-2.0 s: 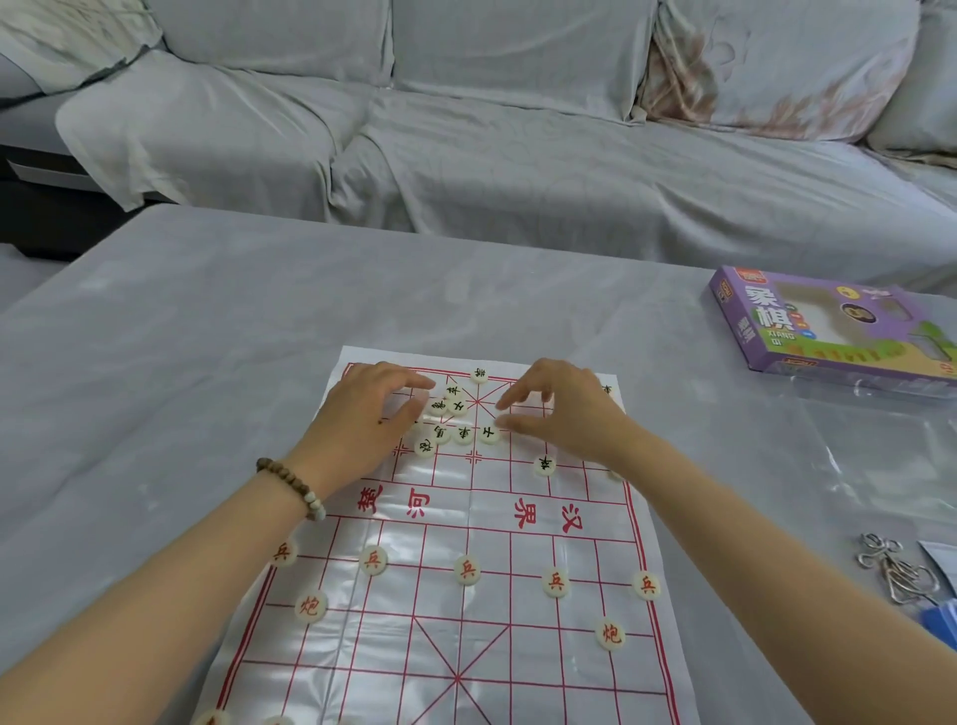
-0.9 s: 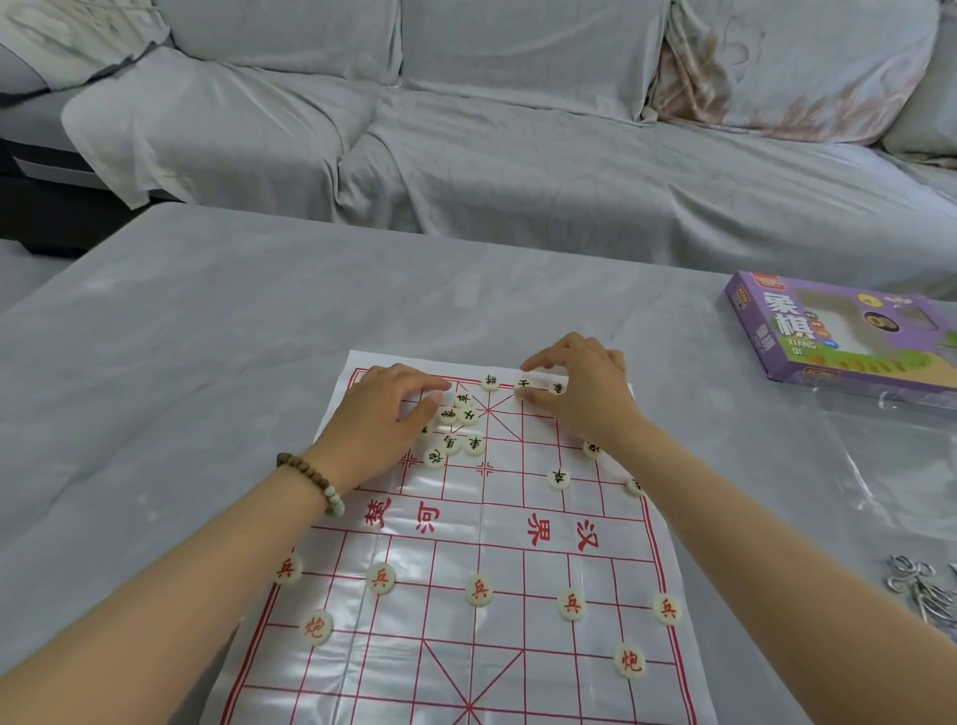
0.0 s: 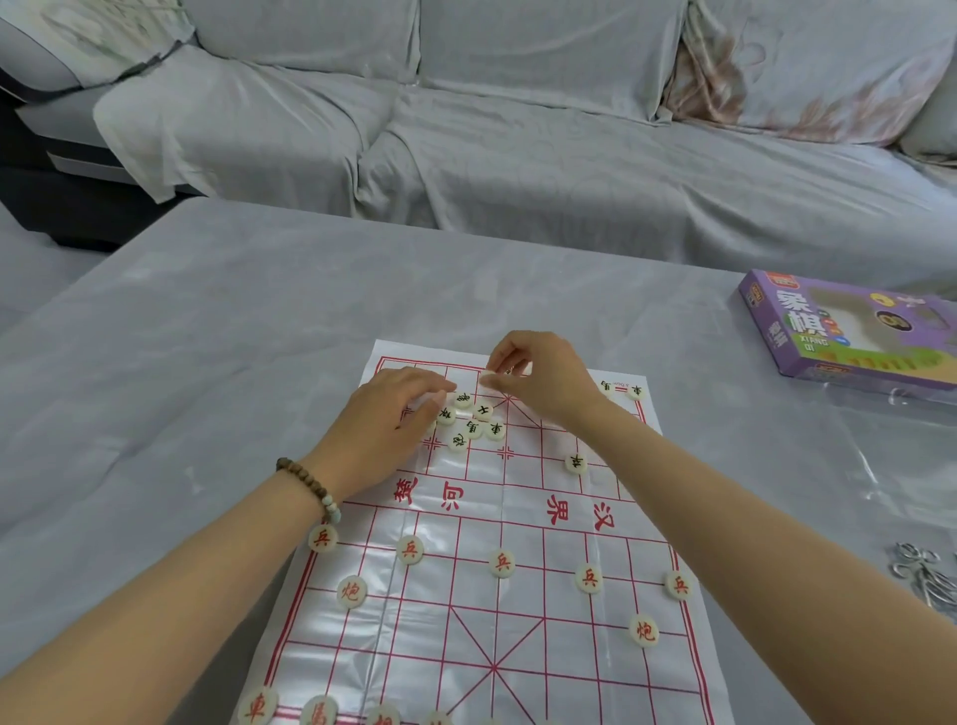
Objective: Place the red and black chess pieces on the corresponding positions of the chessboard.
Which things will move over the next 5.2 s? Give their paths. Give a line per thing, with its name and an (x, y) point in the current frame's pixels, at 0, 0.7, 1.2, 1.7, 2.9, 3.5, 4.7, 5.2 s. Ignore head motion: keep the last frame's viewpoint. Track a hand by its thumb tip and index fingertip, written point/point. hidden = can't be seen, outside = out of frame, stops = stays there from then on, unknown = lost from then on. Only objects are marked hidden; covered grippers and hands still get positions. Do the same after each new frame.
black soldier chess piece: (495, 431) (501, 441) (506, 450) (510, 460) stops
black cannon chess piece: (458, 439) (458, 439) (458, 439) (458, 439) (472, 430) hidden (451, 408) (406, 417)
black soldier chess piece: (426, 424) (426, 424) (426, 424) (430, 422) hidden (428, 442) (437, 448) (438, 448)
left hand: (443, 390)/(458, 383) (483, 430)/(500, 401) (409, 403)/(429, 384) (469, 444)/(441, 392) (420, 417)/(433, 384) (408, 432)/(419, 395) (436, 450)/(426, 421) (374, 422)/(372, 376)
right hand: (477, 378)/(489, 371) (515, 446)/(522, 427) (496, 453)/(495, 424) (482, 402)/(465, 385) (453, 411)/(462, 399) (436, 440)/(424, 400) (439, 408)/(440, 390) (394, 420)/(397, 391)

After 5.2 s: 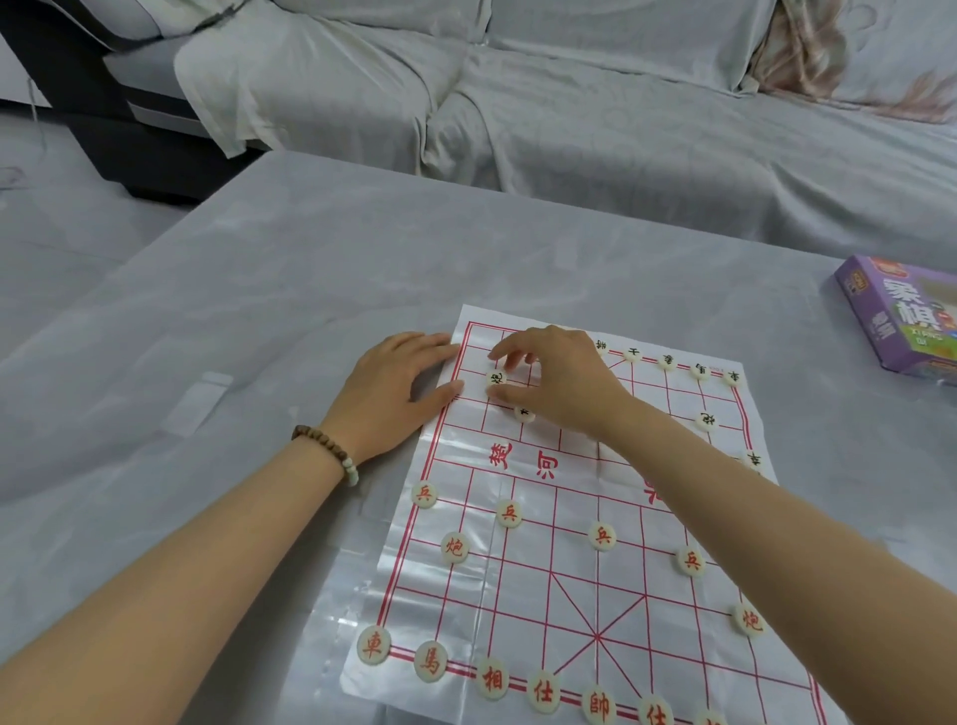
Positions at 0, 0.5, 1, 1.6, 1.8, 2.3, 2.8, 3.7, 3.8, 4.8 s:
left hand: (464, 380)/(460, 335) (465, 380)/(459, 334) (465, 381)/(459, 336) (464, 377)/(461, 335) (468, 375)/(461, 336) (435, 335)/(452, 346) (454, 395)/(437, 376) (470, 391)/(457, 365) (487, 370)/(472, 345) (567, 370)/(565, 351)
right hand: (484, 380)/(485, 352) (483, 374)/(492, 357) (511, 411)/(527, 386) (530, 381)/(535, 364) (562, 361)/(573, 359) (500, 359)/(519, 353) (512, 349)/(513, 344) (615, 335)/(612, 329) (635, 338)/(631, 330) (591, 394)/(592, 377)

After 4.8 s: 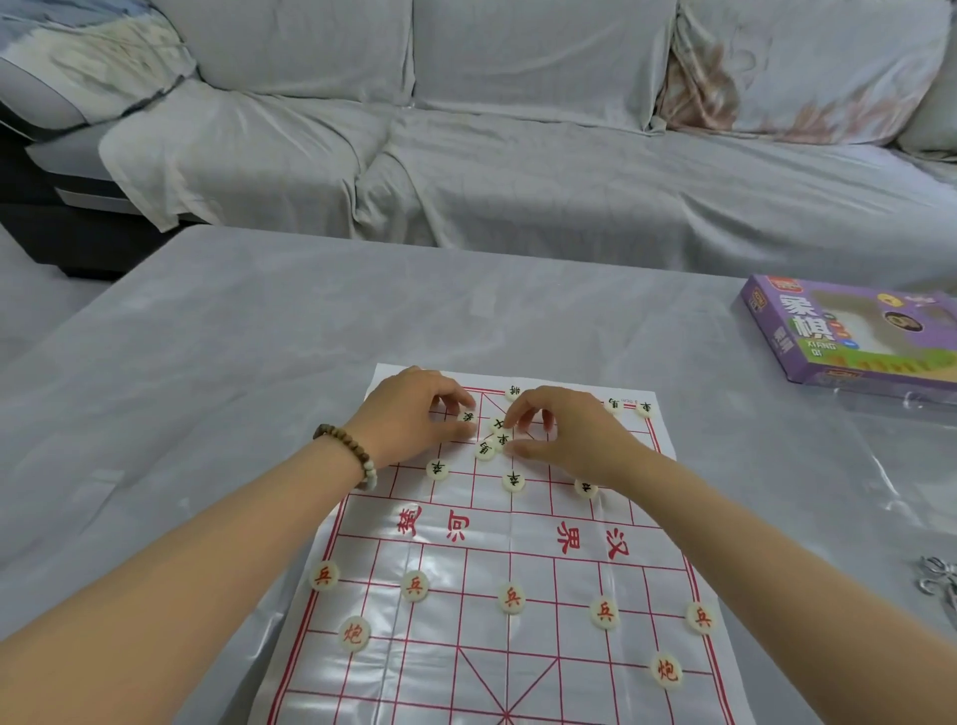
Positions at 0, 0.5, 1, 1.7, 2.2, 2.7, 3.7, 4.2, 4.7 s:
black chariot chess piece: (501, 439) (492, 443) (381, 370) (344, 375) (346, 380) (344, 380) (323, 370) stops
black horse chess piece: (486, 450) (486, 450) (486, 450) (486, 450) (486, 450) (475, 450) (368, 375) (337, 376) (337, 376)
black advisor chess piece: (498, 425) (498, 425) (498, 425) (498, 425) (498, 425) hidden hidden (486, 421) (481, 387)
left hand: (479, 421)/(478, 401) (368, 388)/(384, 370) (377, 399)/(375, 360) (377, 397)/(372, 351) (388, 384)/(388, 368) (393, 382)/(383, 360) (398, 388)/(389, 359) (386, 377)/(420, 377) (391, 377)/(417, 370)
right hand: (502, 444)/(504, 426) (496, 452)/(487, 436) (400, 377)/(402, 364) (384, 370)/(387, 353) (454, 374)/(452, 366) (475, 455)/(475, 437) (413, 387)/(411, 375) (470, 423)/(482, 404) (472, 395)/(469, 379)

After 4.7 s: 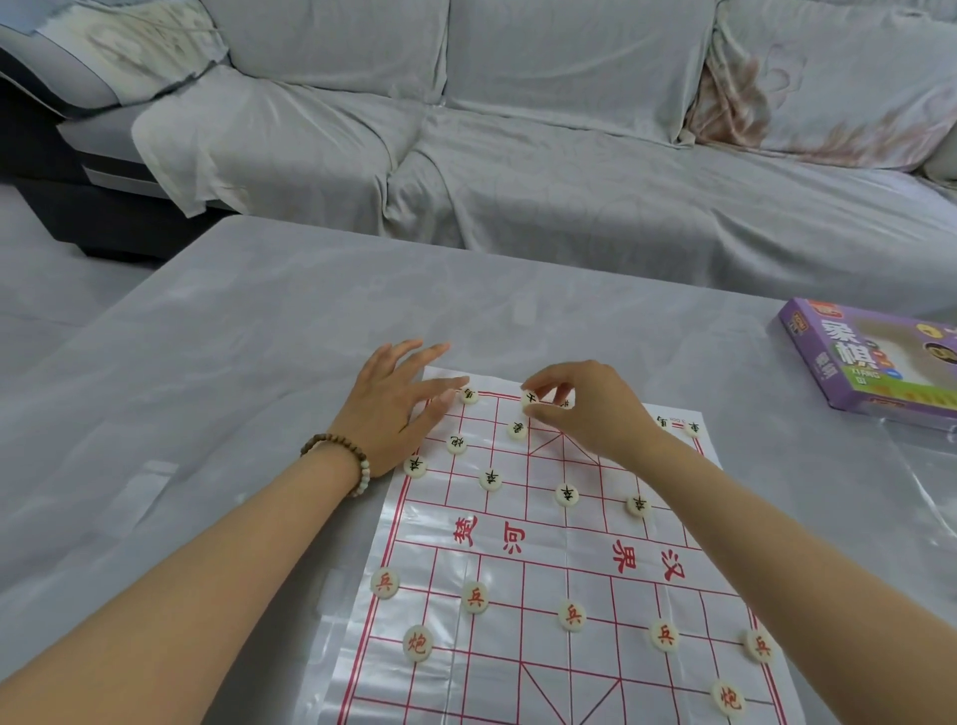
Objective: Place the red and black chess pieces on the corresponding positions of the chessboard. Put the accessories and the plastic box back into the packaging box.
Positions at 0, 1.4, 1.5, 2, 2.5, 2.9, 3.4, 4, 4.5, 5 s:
black advisor chess piece: (531, 398) (529, 399) (490, 357) stops
black elephant chess piece: (517, 428) (501, 394) (494, 387) (463, 352) stops
blue plastic box with clear lid: hidden hidden hidden outside outside outside outside outside (922, 691) (871, 693)
left hand: (453, 385)/(466, 377) (516, 392)/(510, 375) (515, 384)/(511, 368) (531, 461)/(536, 425) (484, 407)/(488, 387) (499, 391)/(490, 400) outside outside outside outside
right hand: (523, 405)/(519, 389) (525, 397)/(525, 380) (536, 388)/(535, 373) (588, 475)/(568, 447) (531, 423)/(523, 396) (579, 406)/(568, 387) outside outside outside outside

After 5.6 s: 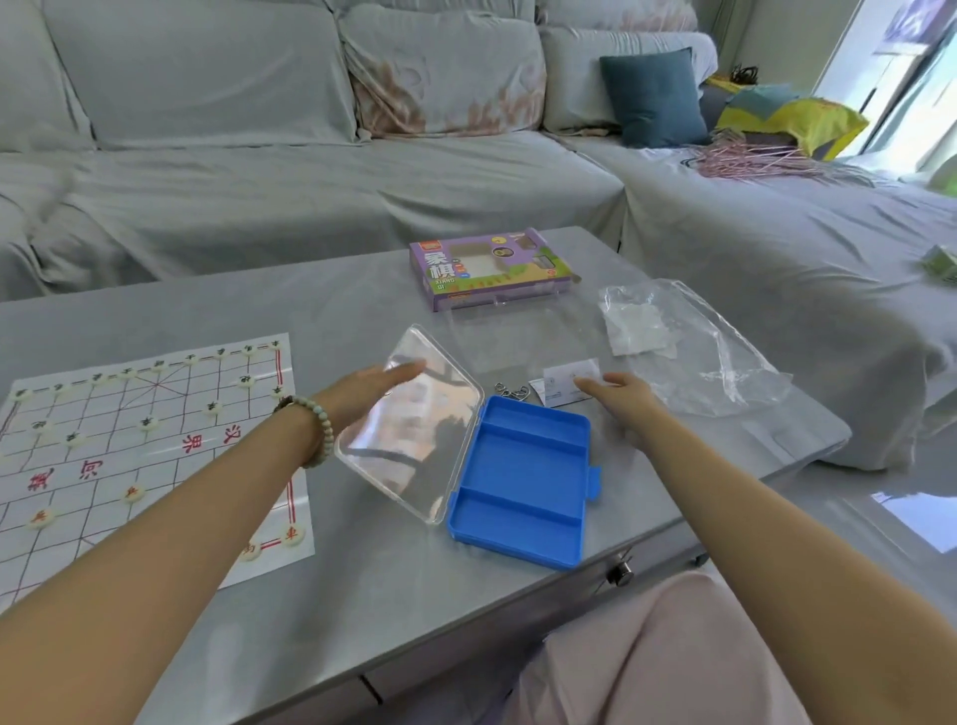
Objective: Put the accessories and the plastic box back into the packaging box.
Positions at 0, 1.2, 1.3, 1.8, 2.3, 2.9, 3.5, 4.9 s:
blue plastic box with clear lid: (522, 480) (542, 466) (542, 466) (542, 466) (542, 466) (542, 466) (542, 466) (508, 507)
folded white instruction paper: (568, 383) (526, 480) stops
bunch of metal puzzle rings: (513, 392) (511, 387) (504, 387) (532, 371) (529, 430) stops
left hand: (437, 355)/(417, 372) (480, 392)/(478, 379) (488, 387)/(488, 385) (495, 372)/(506, 378) (440, 397)/(441, 387) (438, 413)/(433, 403) (424, 418)/(412, 404) (495, 389)/(493, 386)
right hand: (575, 377)/(599, 377) (516, 380)/(531, 394) (509, 388)/(528, 399) (535, 376)/(542, 379) (559, 407)/(548, 409) (536, 401)/(533, 395) (515, 394)/(519, 395) (593, 427)/(571, 425)

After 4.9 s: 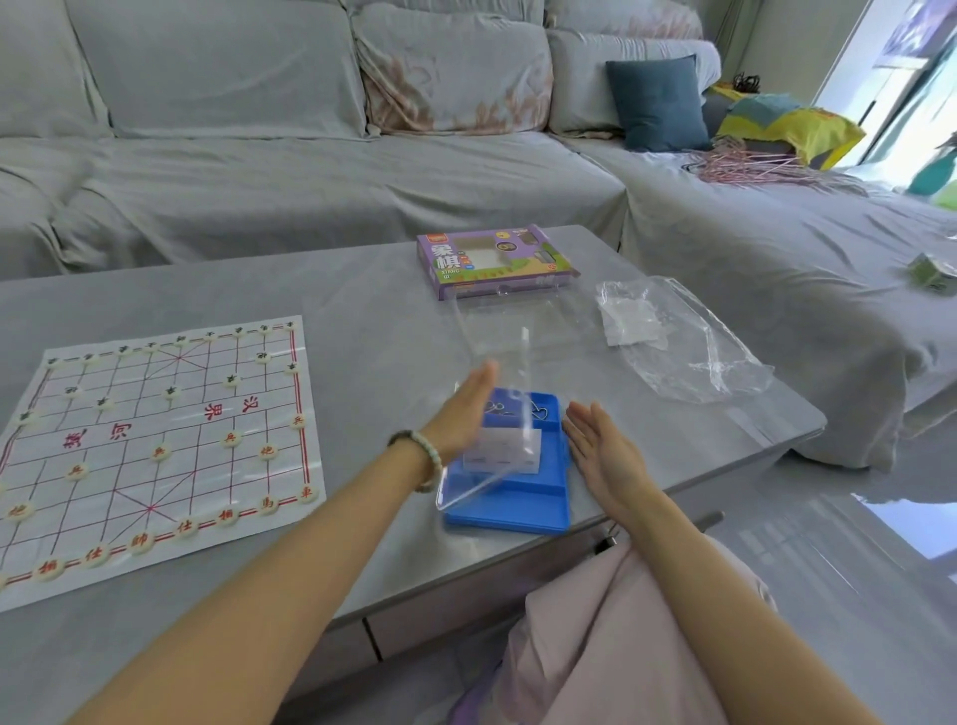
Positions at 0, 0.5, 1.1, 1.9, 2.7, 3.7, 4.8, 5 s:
blue plastic box with clear lid: (507, 462) (515, 454) (505, 450) (465, 453) (455, 461) (526, 342) (585, 344) (563, 358)
folded white instruction paper: (504, 448) (504, 448) (504, 448) (504, 448) (504, 448) (531, 351) (593, 353) (567, 365)
bunch of metal puzzle rings: (517, 410) (517, 410) (517, 410) (517, 410) (517, 410) (537, 292) (597, 295) (557, 306)
clear plastic packaging tray: (517, 321) (517, 321) (517, 321) (517, 321) (517, 321) (517, 321) (497, 408) (503, 432)
left hand: (497, 363)/(495, 364) (530, 450)/(455, 383) (569, 476)/(482, 394) (509, 471)/(468, 379) (470, 438)/(422, 392) (519, 330)/(480, 304) (465, 366)/(403, 342) (463, 368)/(419, 338)
right hand: (586, 405)/(566, 405) (560, 430)/(540, 444) (592, 407)/(540, 413) (526, 426)/(508, 444) (492, 453)/(518, 467) (560, 337)/(538, 348) (633, 334)/(628, 335) (598, 340)/(592, 343)

